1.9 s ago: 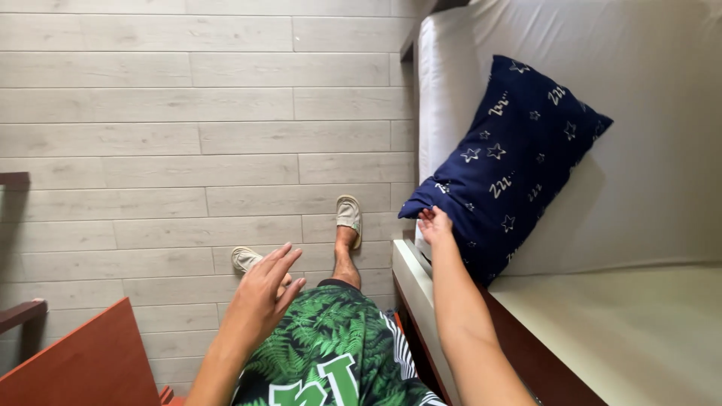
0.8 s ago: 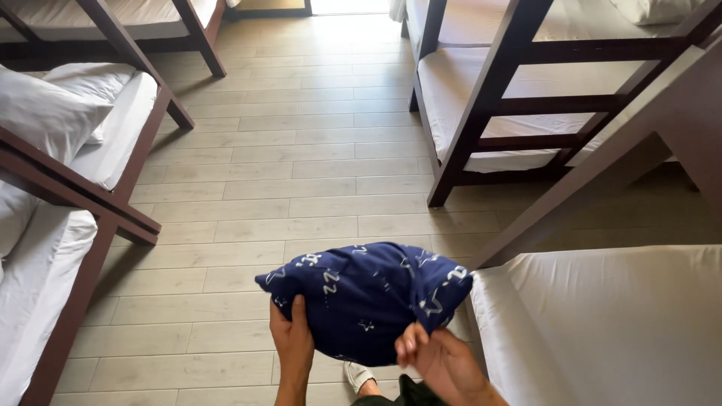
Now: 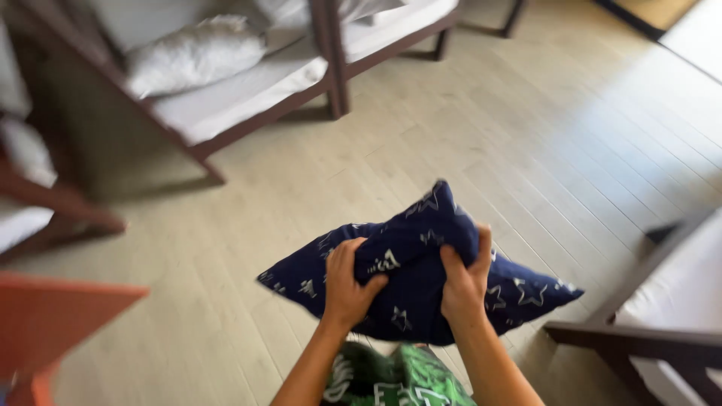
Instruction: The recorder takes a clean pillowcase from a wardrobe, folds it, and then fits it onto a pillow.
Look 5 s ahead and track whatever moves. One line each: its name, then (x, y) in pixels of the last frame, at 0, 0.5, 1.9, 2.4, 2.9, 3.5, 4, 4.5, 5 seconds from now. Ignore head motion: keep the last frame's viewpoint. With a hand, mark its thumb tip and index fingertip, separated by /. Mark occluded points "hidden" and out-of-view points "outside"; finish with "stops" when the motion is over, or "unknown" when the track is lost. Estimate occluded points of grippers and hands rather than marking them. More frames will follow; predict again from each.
navy star-print pillow: (412, 276) (406, 253) outside outside (309, 340) (337, 402) (362, 383) (360, 335) (334, 361)
left hand: (392, 279)/(365, 234) (412, 258)/(381, 245) outside outside outside (337, 371)/(291, 374) outside outside outside
right hand: (441, 245)/(458, 231) (418, 202)/(407, 179) (274, 335)/(238, 262) (260, 356)/(257, 347) (335, 283)/(333, 256) (357, 328)/(341, 301) (325, 336)/(311, 339) (399, 228)/(367, 240) (431, 215)/(438, 199)

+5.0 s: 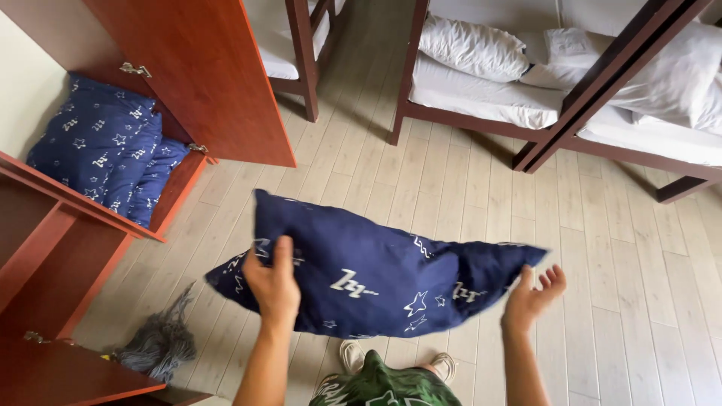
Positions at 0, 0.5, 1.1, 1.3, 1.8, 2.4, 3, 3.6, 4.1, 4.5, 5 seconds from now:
navy star-print pillow: (372, 274) (395, 274) (340, 268) (336, 281) (371, 289) (401, 285) (370, 253) (400, 256) (468, 190) (442, 196) (431, 219)
left hand: (285, 238)/(285, 231) (302, 259)/(270, 235) (253, 247)/(241, 232) (293, 264)/(275, 248) (347, 330)/(332, 291) (278, 236)/(286, 230) (430, 288)/(421, 278) (432, 363)/(430, 354) (453, 225)/(429, 185) (368, 203)/(346, 186) (457, 258)/(405, 201)
right hand: (530, 268)/(548, 266) (501, 242)/(485, 226) (424, 252)/(440, 229) (421, 271)/(473, 227) (395, 268)/(395, 252) (584, 274)/(577, 263) (435, 287)/(434, 268) (418, 266)/(398, 265) (412, 201)/(392, 196) (536, 157)/(502, 155) (479, 187)/(477, 151)

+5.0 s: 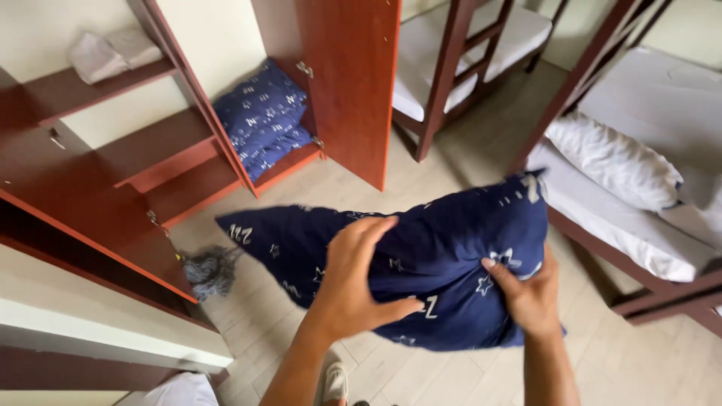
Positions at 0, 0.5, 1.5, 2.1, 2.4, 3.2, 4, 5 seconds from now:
navy star-print pillow: (423, 265) (445, 291) (353, 273) (403, 266) (357, 284) (405, 264) (342, 181) (258, 105)
left hand: (411, 304)/(389, 224) (343, 317)/(320, 292) (428, 289)/(400, 244) (335, 261)/(333, 246) (374, 300)/(365, 256) (265, 295)/(267, 292) (247, 153)/(244, 156) (249, 86)/(254, 95)
right hand: (482, 259)/(502, 228) (470, 278)/(491, 248) (427, 299)/(425, 283) (462, 282)/(464, 272) (450, 283)/(507, 230) (485, 205)/(486, 206) (445, 159)/(444, 158) (286, 182)/(280, 192)

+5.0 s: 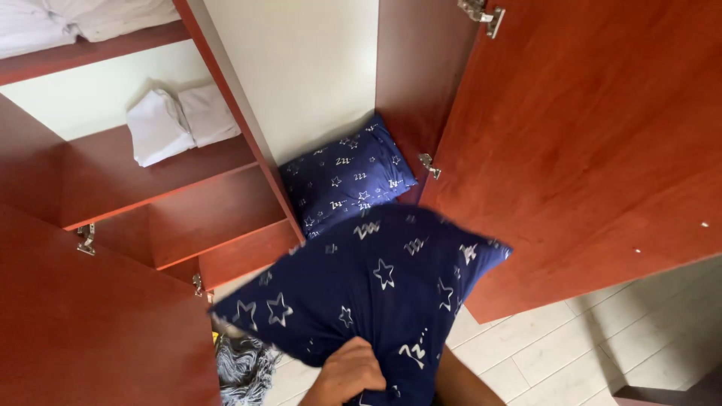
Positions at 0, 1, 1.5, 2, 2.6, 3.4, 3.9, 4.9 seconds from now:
navy star-print pillow: (367, 295) (351, 104) (327, 85) stops
left hand: (378, 399)/(379, 388) (284, 185)/(278, 157) (289, 158)/(271, 142) (308, 172)/(304, 150) (337, 238)/(352, 222) outside outside outside
right hand: (376, 383)/(362, 393) (341, 99)/(336, 109) (368, 150)/(370, 155) (354, 167)/(365, 156) (380, 259)/(404, 256) outside outside outside

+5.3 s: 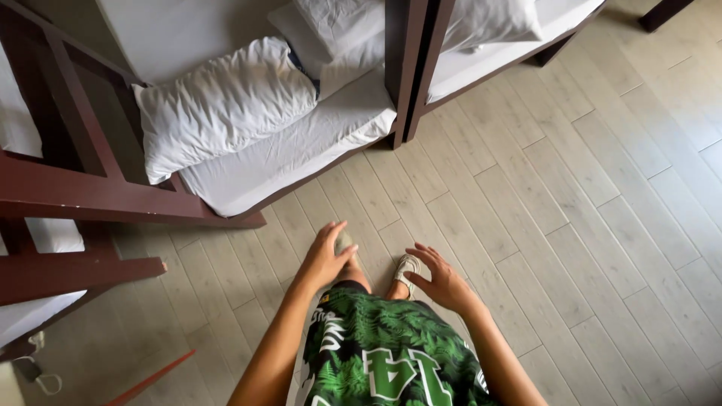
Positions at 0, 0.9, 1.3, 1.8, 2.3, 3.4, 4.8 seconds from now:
navy star-print pillow: hidden (293, 89) (296, 95) (280, 162) (367, 295) outside outside
white pillowcase: (223, 109) (232, 119) (223, 101) (227, 128) (285, 307) outside outside
left hand: (354, 249)/(343, 223) (314, 132)/(306, 103) (299, 133)/(292, 131) (228, 178)/(217, 191) (280, 323)/(272, 344) outside outside
right hand: (406, 275)/(407, 250) (369, 190)/(377, 173) (378, 185)/(383, 177) (364, 172)/(364, 157) (401, 250)/(392, 234) outside (426, 396)/(424, 389)

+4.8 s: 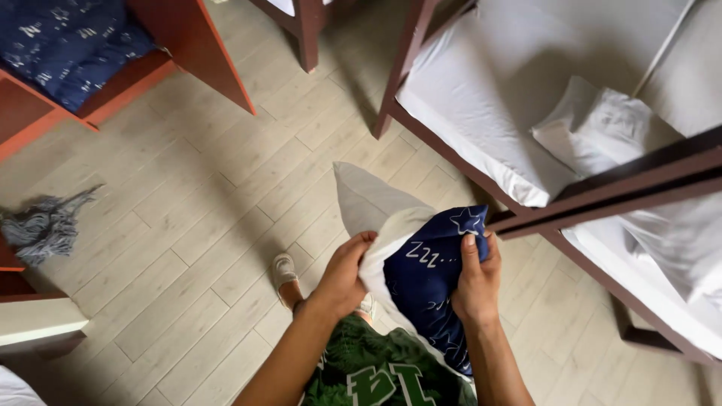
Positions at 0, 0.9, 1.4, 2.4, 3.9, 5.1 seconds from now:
navy star-print pillow: (434, 282) (417, 242) (433, 234) (445, 259) (438, 291) (430, 291)
white pillowcase: (381, 220) (380, 230) (409, 281) (350, 253) (350, 266) (355, 232)
left hand: (370, 239)/(380, 236) (372, 290)/(352, 273) (334, 264)/(346, 255) (356, 236)/(358, 231) (350, 223)/(348, 211) (346, 280)/(363, 271)
right hand: (468, 234)/(466, 235) (481, 192)/(466, 183) (515, 235)/(505, 221) (442, 221)/(439, 226) (426, 280)/(417, 266) (428, 246)/(422, 221)

